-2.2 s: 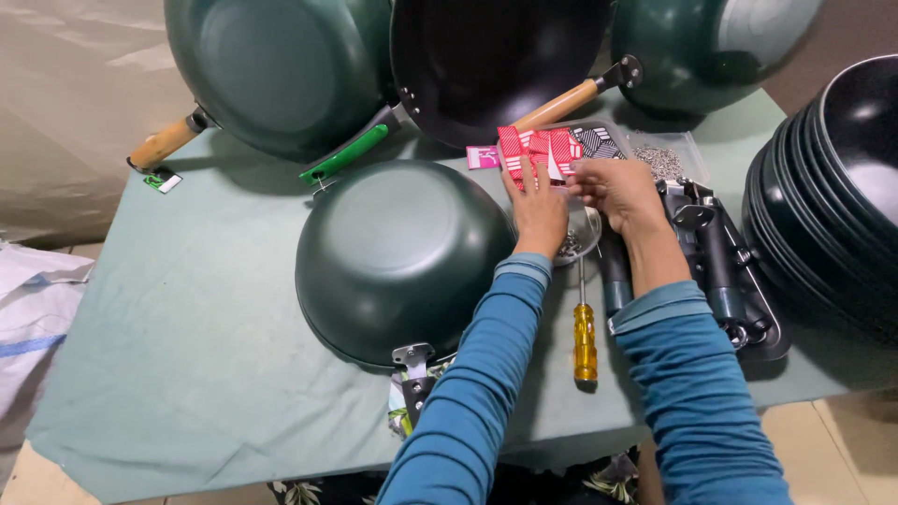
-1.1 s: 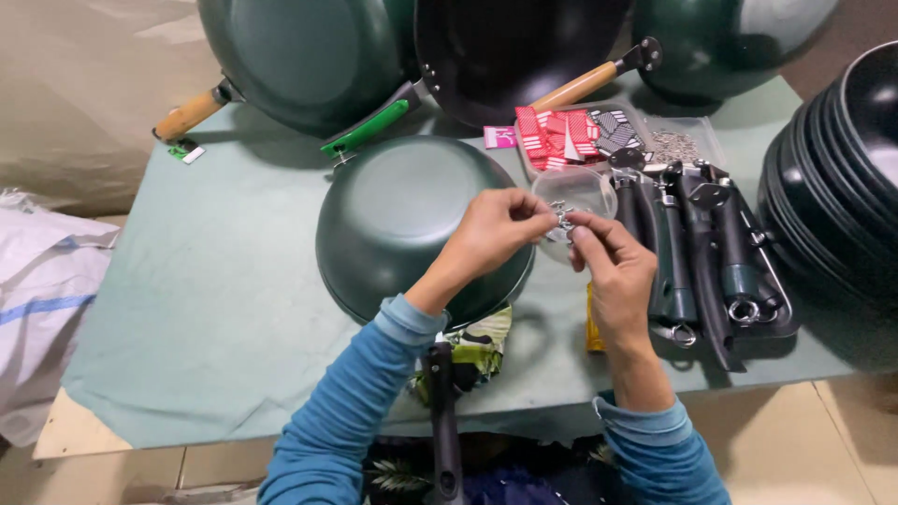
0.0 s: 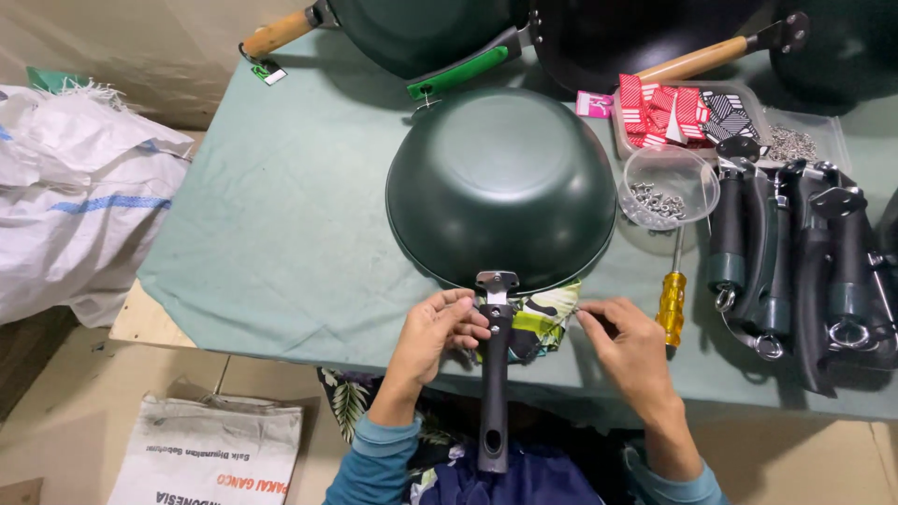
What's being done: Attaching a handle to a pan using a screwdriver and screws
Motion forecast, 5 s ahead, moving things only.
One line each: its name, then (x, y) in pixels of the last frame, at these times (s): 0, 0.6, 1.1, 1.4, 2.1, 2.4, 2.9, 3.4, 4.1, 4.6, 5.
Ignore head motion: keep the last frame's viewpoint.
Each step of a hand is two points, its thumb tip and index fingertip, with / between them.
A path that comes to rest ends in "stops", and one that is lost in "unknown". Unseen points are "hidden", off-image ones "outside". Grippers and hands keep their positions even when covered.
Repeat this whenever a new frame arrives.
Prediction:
left hand: (469, 300)/(474, 294) (471, 307)/(468, 293) (488, 269)/(475, 255) (494, 271)/(498, 265) (489, 274)/(502, 281) (491, 272)/(505, 281) (489, 266)/(500, 291) stops
right hand: (579, 311)/(578, 308) (604, 315)/(596, 300) (567, 307)/(565, 292) (536, 285)/(541, 272) (513, 277)/(515, 252) (523, 280)/(524, 254) (532, 291)/(541, 263) (526, 291)/(534, 262) (520, 292)/(525, 255) (515, 283)/(518, 260) (512, 274)/(513, 247)

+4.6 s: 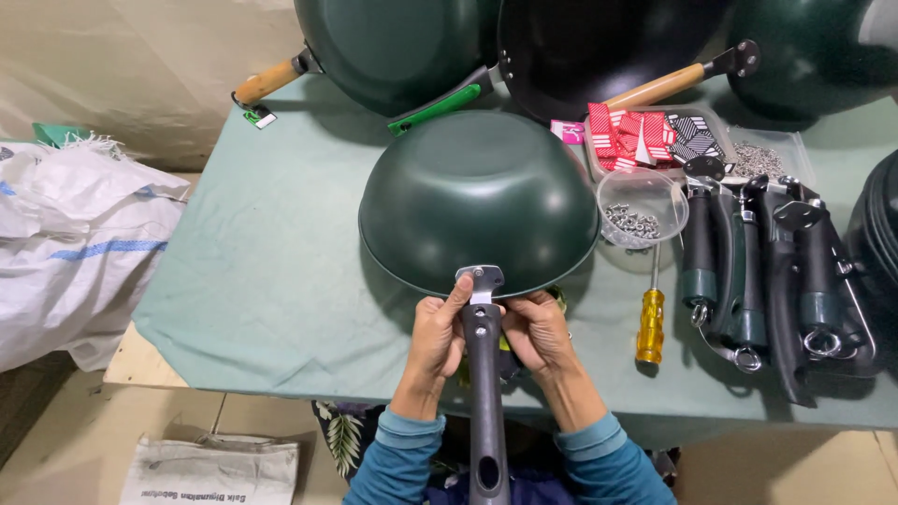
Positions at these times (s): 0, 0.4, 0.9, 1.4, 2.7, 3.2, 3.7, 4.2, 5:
small silver nut: (569, 328) (569, 328) (569, 328) (569, 328) (569, 328) (569, 328) hidden hidden (538, 286)
left hand: (472, 278)/(482, 307) (475, 281)/(485, 310) (480, 281)/(491, 311) (479, 280)/(490, 308) (478, 274)/(490, 287) (473, 266)/(486, 301) (466, 268)/(491, 299) (469, 271)/(503, 286) (475, 276)/(496, 308)
right hand: (502, 300)/(504, 277) (499, 292)/(499, 266) (499, 288)/(499, 262) (499, 287)/(499, 261) (501, 277)/(491, 262) (514, 274)/(494, 262) (536, 281)/(517, 276) (574, 344)/(575, 315) (541, 294)/(540, 284)

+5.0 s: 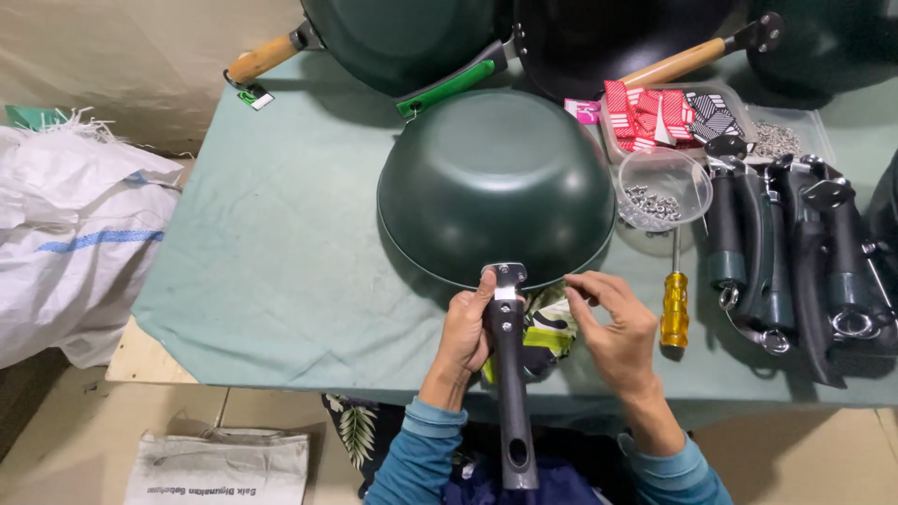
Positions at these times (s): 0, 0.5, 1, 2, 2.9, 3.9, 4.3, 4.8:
small silver nut: (565, 282) (513, 274) stops
left hand: (493, 270)/(516, 303) (492, 269)/(509, 301) (493, 268)/(509, 301) (491, 266)/(509, 294) (486, 269)/(502, 298) (491, 254)/(509, 291) (489, 258)/(510, 289) (489, 257)/(509, 282)
right hand: (567, 290)/(566, 280) (518, 280)/(516, 274) (509, 280)/(524, 269) stops

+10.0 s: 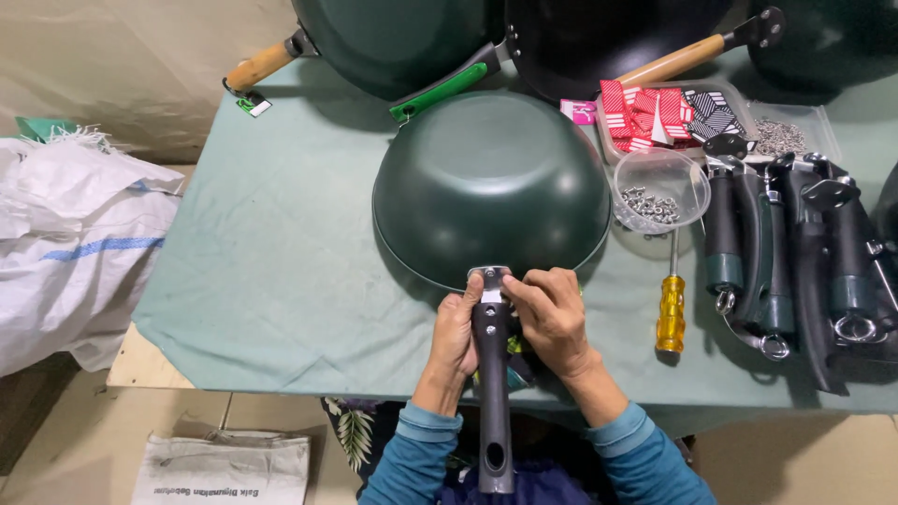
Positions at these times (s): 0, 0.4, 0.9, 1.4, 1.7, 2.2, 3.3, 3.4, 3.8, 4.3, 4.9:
left hand: (482, 273)/(500, 287) (485, 273)/(501, 287) (485, 273)/(500, 283) (481, 280)/(497, 293) (485, 271)/(499, 288) (485, 272)/(501, 289) (483, 260)/(499, 291) (486, 258)/(502, 288) (463, 255)/(499, 289) (439, 275)/(467, 300) (436, 277)/(471, 297)
right hand: (508, 286)/(507, 282) (503, 287)/(509, 282) (505, 286)/(513, 282) (504, 289)/(515, 274) (508, 286)/(505, 281) (505, 288)/(513, 282) (559, 293)/(552, 288) (545, 281)/(543, 275) (507, 289)/(508, 280) (488, 290)/(489, 285) (486, 290)/(488, 268)

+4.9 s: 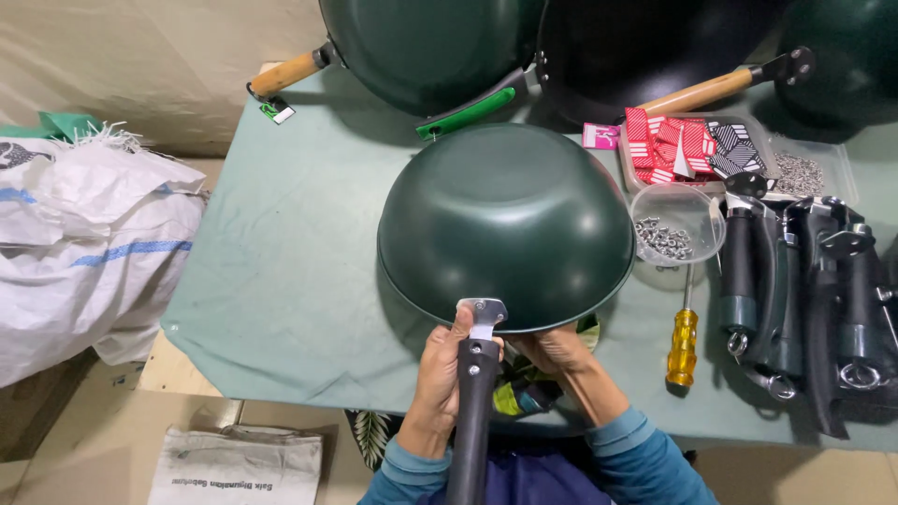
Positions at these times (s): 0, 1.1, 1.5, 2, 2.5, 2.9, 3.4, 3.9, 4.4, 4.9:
small silver nut: hidden hidden hidden hidden hidden hidden hidden (554, 326) (548, 308) (547, 299)
left hand: (464, 309)/(496, 327) (483, 310)/(495, 322) (484, 307)/(496, 320) (489, 303)/(503, 324) (477, 301)/(507, 332) (485, 308)/(494, 313) (497, 307)/(502, 312) (494, 310)/(506, 328) (517, 307)/(519, 317) (524, 299)/(527, 306)
right hand: (507, 314)/(508, 290) (517, 307)/(513, 279) (524, 320)/(519, 303) (670, 280)/(667, 265) (713, 217)/(708, 212) (670, 217)/(668, 225) (676, 221)/(687, 215) (577, 330)/(557, 322) (555, 322)/(553, 308) (551, 305)/(550, 297)

